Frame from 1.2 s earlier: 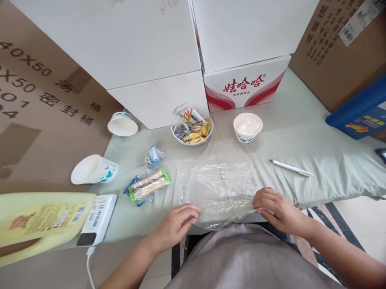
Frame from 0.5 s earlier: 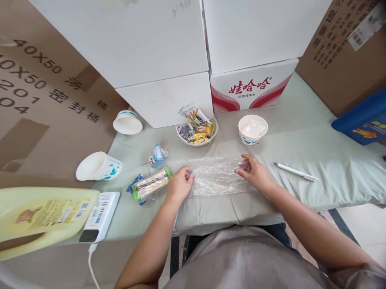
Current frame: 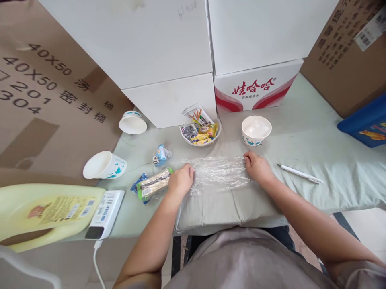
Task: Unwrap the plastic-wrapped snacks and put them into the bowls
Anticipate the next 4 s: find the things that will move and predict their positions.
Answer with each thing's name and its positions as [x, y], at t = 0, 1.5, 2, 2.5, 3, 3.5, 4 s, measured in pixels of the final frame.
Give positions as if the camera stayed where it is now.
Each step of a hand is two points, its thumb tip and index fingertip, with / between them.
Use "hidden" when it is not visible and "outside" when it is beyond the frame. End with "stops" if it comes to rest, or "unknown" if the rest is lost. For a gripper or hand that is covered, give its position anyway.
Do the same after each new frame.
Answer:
clear plastic wrap sheet: [220, 174] [227, 178] [227, 178] [223, 176] [223, 175] [229, 176] [228, 174]
left hand: [191, 169]/[189, 170] [200, 165]/[202, 165] [199, 166]/[201, 167] [195, 164]/[194, 160] [189, 189]/[194, 188] [194, 171]/[195, 166] [214, 179]/[213, 168]
right hand: [247, 158]/[244, 157] [259, 197]/[253, 196] [259, 207]/[254, 197] [255, 204]/[250, 196] [259, 197]/[255, 197] [266, 175]/[265, 176] [248, 182]/[247, 170]

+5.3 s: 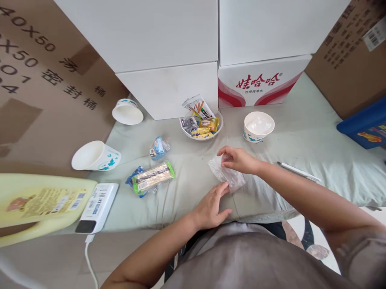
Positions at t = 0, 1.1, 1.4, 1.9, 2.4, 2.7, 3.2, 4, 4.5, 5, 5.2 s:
clear plastic wrap sheet: [226, 173] [226, 172] [225, 174] [224, 171] [223, 169] [224, 168] [237, 143] [254, 127] hidden hidden hidden
light blue snack packet: [159, 148] [159, 148] [159, 148] [159, 148] [159, 148] [159, 148] [159, 148] [159, 148] [170, 145] [220, 172] [217, 174]
clear plastic wrap sheet: [161, 148] [161, 148] [161, 148] [161, 148] [161, 148] [161, 148] [161, 148] [161, 148] [173, 144] [222, 169] [219, 169]
left hand: [229, 210]/[228, 183] [217, 171]/[218, 170] [218, 173]/[222, 168] [219, 176]/[219, 173] [216, 175]/[221, 172] [220, 179]/[219, 179] [207, 164]/[210, 165] [205, 163]/[207, 161] [172, 150]/[172, 143] [218, 169]/[218, 159] [216, 170]/[214, 157]
right hand: [224, 166]/[218, 158] [226, 157]/[224, 152] [233, 195]/[227, 188] [225, 185]/[223, 186] [221, 163]/[222, 163] [228, 153]/[229, 153] [241, 146]/[236, 146] [252, 127]/[253, 127] [282, 169]/[278, 163] [259, 177]/[247, 170] [231, 177]/[218, 172]

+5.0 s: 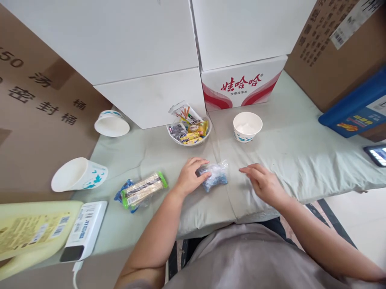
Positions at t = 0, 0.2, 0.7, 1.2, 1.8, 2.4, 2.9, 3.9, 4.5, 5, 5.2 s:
light blue snack packet: [213, 176] [210, 178] [217, 174] [219, 172] [215, 176] [225, 198] [232, 201] [182, 128] stops
clear plastic wrap sheet: [215, 173] [211, 172] [222, 168] [219, 167] [220, 170] [215, 173] [223, 183] [218, 190] [223, 184] [223, 188] [223, 184]
left hand: [211, 173]/[211, 163] [209, 174]/[206, 161] [216, 179]/[215, 170] [198, 166]/[194, 165] [207, 170]/[207, 168] [190, 159]/[190, 163] [216, 182]/[219, 178] [210, 177]/[209, 162] [221, 190]/[221, 169] [206, 168]/[205, 158] [208, 174]/[203, 157]
right hand: [251, 176]/[239, 171] [224, 180]/[211, 176] [245, 166]/[245, 159] [242, 163]/[242, 157] [212, 181]/[210, 167] [226, 201]/[218, 190] [229, 211]/[224, 192] [200, 162]/[194, 159] [227, 184]/[231, 163] [223, 169]/[221, 157] [223, 171]/[228, 151]

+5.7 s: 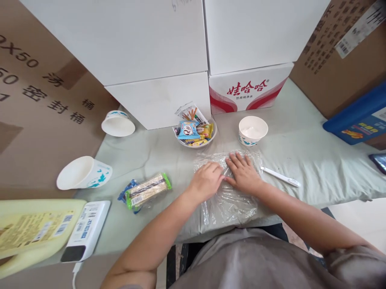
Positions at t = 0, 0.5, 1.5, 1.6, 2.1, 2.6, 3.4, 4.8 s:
clear plastic wrap sheet: [228, 189] [228, 186] [225, 191] [226, 190] [226, 187] [220, 181] stops
left hand: [221, 176]/[222, 170] [221, 193]/[220, 170] [203, 226]/[208, 229] [202, 221]/[205, 222] [198, 194]/[196, 195] [192, 179]/[190, 179] [230, 199]/[234, 180] [188, 180]/[189, 179]
right hand: [225, 177]/[227, 159] [239, 193]/[233, 174] [267, 216]/[264, 218] [268, 214]/[264, 217] [263, 196]/[261, 197] [247, 168]/[247, 168] [252, 160]/[250, 158] [251, 169]/[249, 168]

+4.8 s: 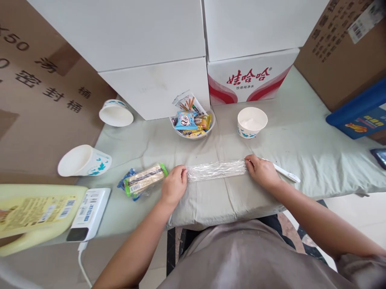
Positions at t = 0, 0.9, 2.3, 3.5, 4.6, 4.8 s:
clear plastic wrap sheet: [217, 169] [214, 172] [214, 171] [215, 164] [223, 148] [249, 118]
left hand: [184, 170]/[186, 170] [197, 173]/[195, 165] [205, 184]/[214, 185] [213, 187]/[221, 179] [207, 177]/[208, 169] [207, 177]/[209, 170]
right hand: [248, 161]/[246, 161] [242, 199]/[234, 179] [210, 163]/[207, 155] [214, 153]/[213, 147] [230, 151]/[220, 151] [252, 121]/[247, 118]

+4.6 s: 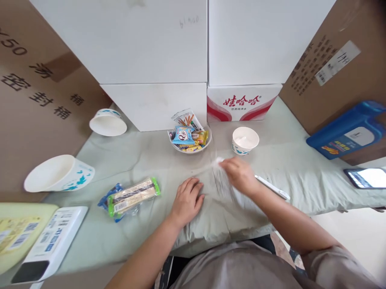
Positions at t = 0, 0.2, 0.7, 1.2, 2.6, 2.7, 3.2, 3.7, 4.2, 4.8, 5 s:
clear plastic wrap sheet: [220, 165] [244, 137] hidden hidden hidden hidden hidden hidden hidden hidden hidden
green-ended wafer snack packets: [134, 196] [134, 196] [134, 196] [152, 185] [215, 184] [214, 184] [211, 185] [215, 192] [212, 192] [235, 185] [247, 154]
clear plastic wrap sheet: [136, 199] [136, 199] [136, 199] [153, 189] [216, 183] [213, 182] [206, 179] [206, 192] [216, 201] [223, 204] [227, 199]
left hand: [202, 193]/[203, 185] [202, 193]/[204, 185] [199, 196]/[203, 188] [146, 193]/[149, 181] [202, 176]/[202, 177] [201, 176]/[200, 174] [194, 172]/[190, 171] [180, 167]/[180, 164] [206, 191]/[200, 187] [209, 214]/[213, 188] [210, 212]/[214, 189]
right hand: [226, 168]/[217, 167] [246, 139]/[242, 137] [242, 185]/[239, 183] [269, 187]/[265, 181] [236, 188]/[237, 171] [226, 183]/[224, 171] [215, 186]/[210, 178] [228, 225]/[229, 225] [212, 209]/[207, 176] [236, 192]/[237, 182] [245, 162]/[250, 157]

